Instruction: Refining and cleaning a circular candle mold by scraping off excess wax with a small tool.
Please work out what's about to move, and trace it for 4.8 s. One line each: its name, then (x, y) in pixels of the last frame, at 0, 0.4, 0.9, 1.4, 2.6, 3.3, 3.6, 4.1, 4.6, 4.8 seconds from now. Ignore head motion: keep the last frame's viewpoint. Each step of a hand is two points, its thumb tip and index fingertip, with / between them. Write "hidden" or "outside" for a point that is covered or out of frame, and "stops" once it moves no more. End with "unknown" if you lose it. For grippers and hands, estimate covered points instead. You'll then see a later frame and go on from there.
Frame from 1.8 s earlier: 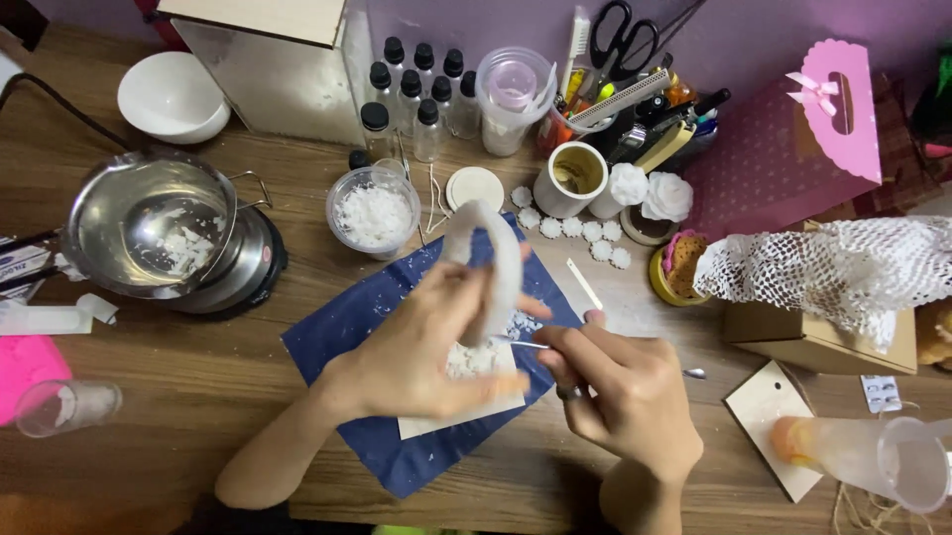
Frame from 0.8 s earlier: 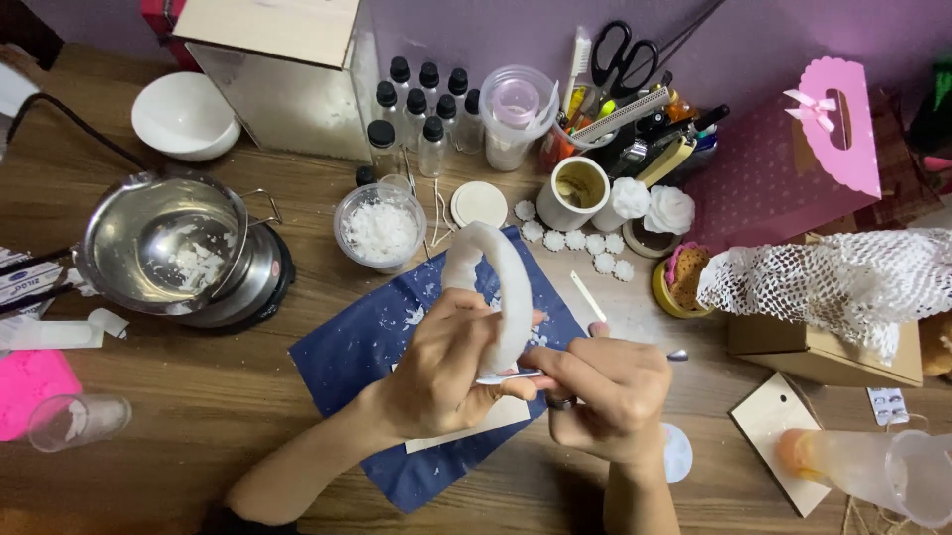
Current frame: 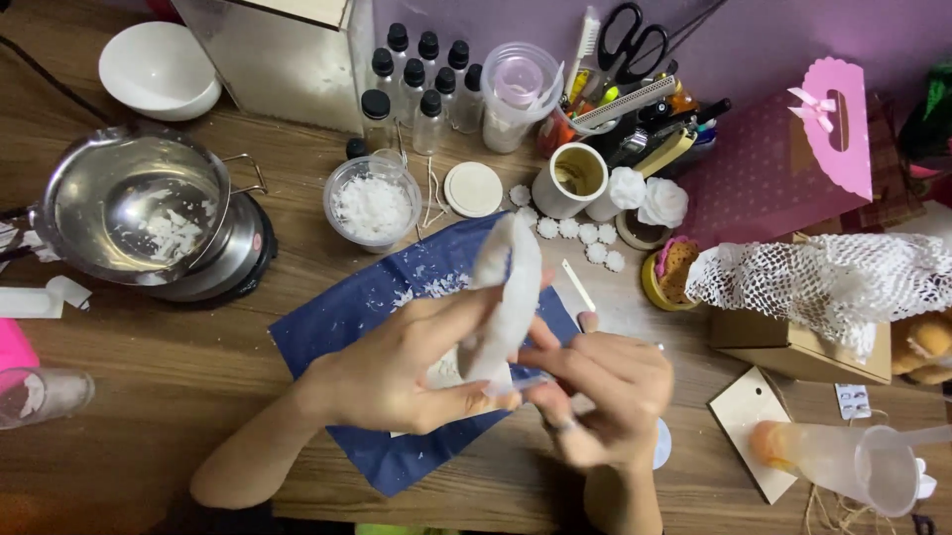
white circular wax ring mold: (516, 297) (512, 279) (512, 284) (503, 273) (493, 279) (478, 274) (493, 276) (480, 281) (502, 281) (499, 284)
thin metal scraping tool: (533, 382) (549, 376) (529, 369) (550, 333) (522, 359) (523, 359) (523, 356) (532, 338) (527, 357) (525, 351)
left hand: (521, 399)/(550, 318) (524, 454)/(535, 286) (545, 390)/(527, 322) (517, 385)/(531, 298) (544, 377)/(504, 334) (538, 383)/(509, 317) (533, 370)/(487, 340) (538, 342)/(489, 340) (543, 369)/(515, 339) (528, 358)/(506, 347)
right hand: (538, 382)/(519, 358) (561, 381)/(541, 360) (548, 368)/(534, 353) (568, 336)/(548, 327) (568, 365)/(525, 353) (546, 359)/(520, 361) (547, 346)/(518, 354) (528, 336)/(515, 331) (522, 359)/(515, 359) (519, 346)/(516, 347)

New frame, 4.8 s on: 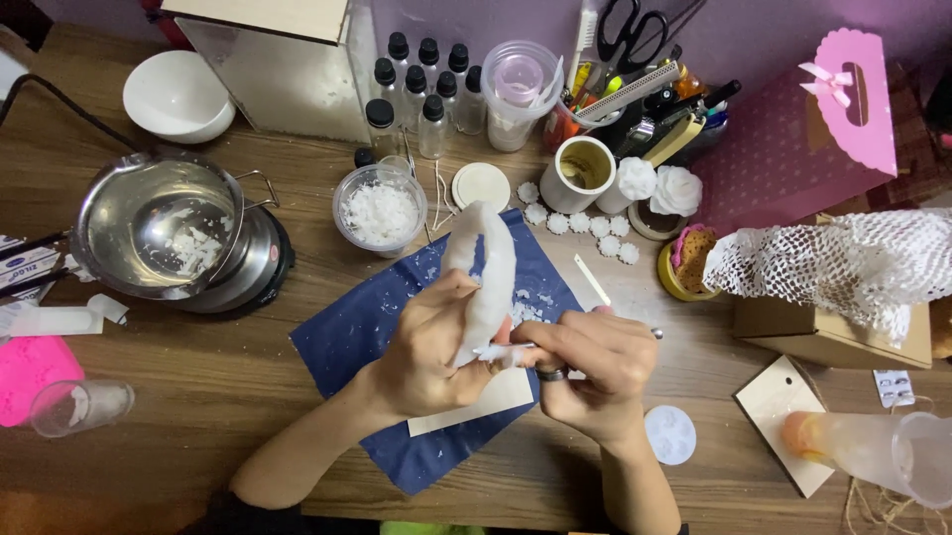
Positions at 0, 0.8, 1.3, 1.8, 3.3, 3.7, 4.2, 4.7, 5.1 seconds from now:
white circular wax ring mold: (494, 281) (455, 256) (471, 256) (481, 274) (474, 289) (472, 287) (485, 269) (481, 281) (481, 284)
thin metal scraping tool: (522, 346) (546, 327) (553, 340) (557, 340) (527, 364) (519, 346) (519, 366) (514, 363) (514, 347)
left hand: (525, 353)/(504, 343) (521, 356)/(479, 344) (515, 312)/(504, 302) (512, 341)/(485, 350) (545, 376)/(516, 337) (538, 356)/(503, 342) (538, 406)/(509, 325) (536, 384)/(510, 330) (540, 360)/(500, 346)
right hand: (514, 342)/(514, 343) (558, 316)/(556, 326) (574, 342)/(565, 321) (577, 341)/(566, 322) (571, 351)/(525, 344) (531, 333)/(511, 340) (562, 355)/(526, 355) (568, 368)/(522, 352) (537, 326)/(510, 342)

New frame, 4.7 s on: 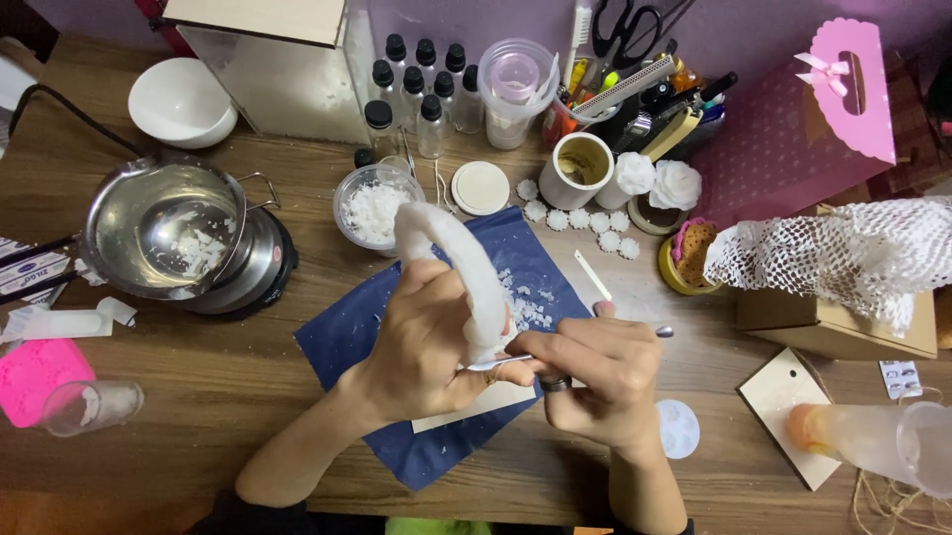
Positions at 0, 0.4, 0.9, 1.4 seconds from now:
white circular wax ring mold: (476, 276) (476, 280) (469, 264) (449, 256)
thin metal scraping tool: (512, 358) (511, 342) (551, 314) (547, 299)
left hand: (532, 377)/(506, 325) (535, 353)/(497, 341) (526, 347)/(499, 326) (501, 307)/(501, 292)
right hand: (565, 362)/(519, 346) (533, 321)/(507, 336) (564, 304)/(547, 298) (591, 286)/(560, 289)

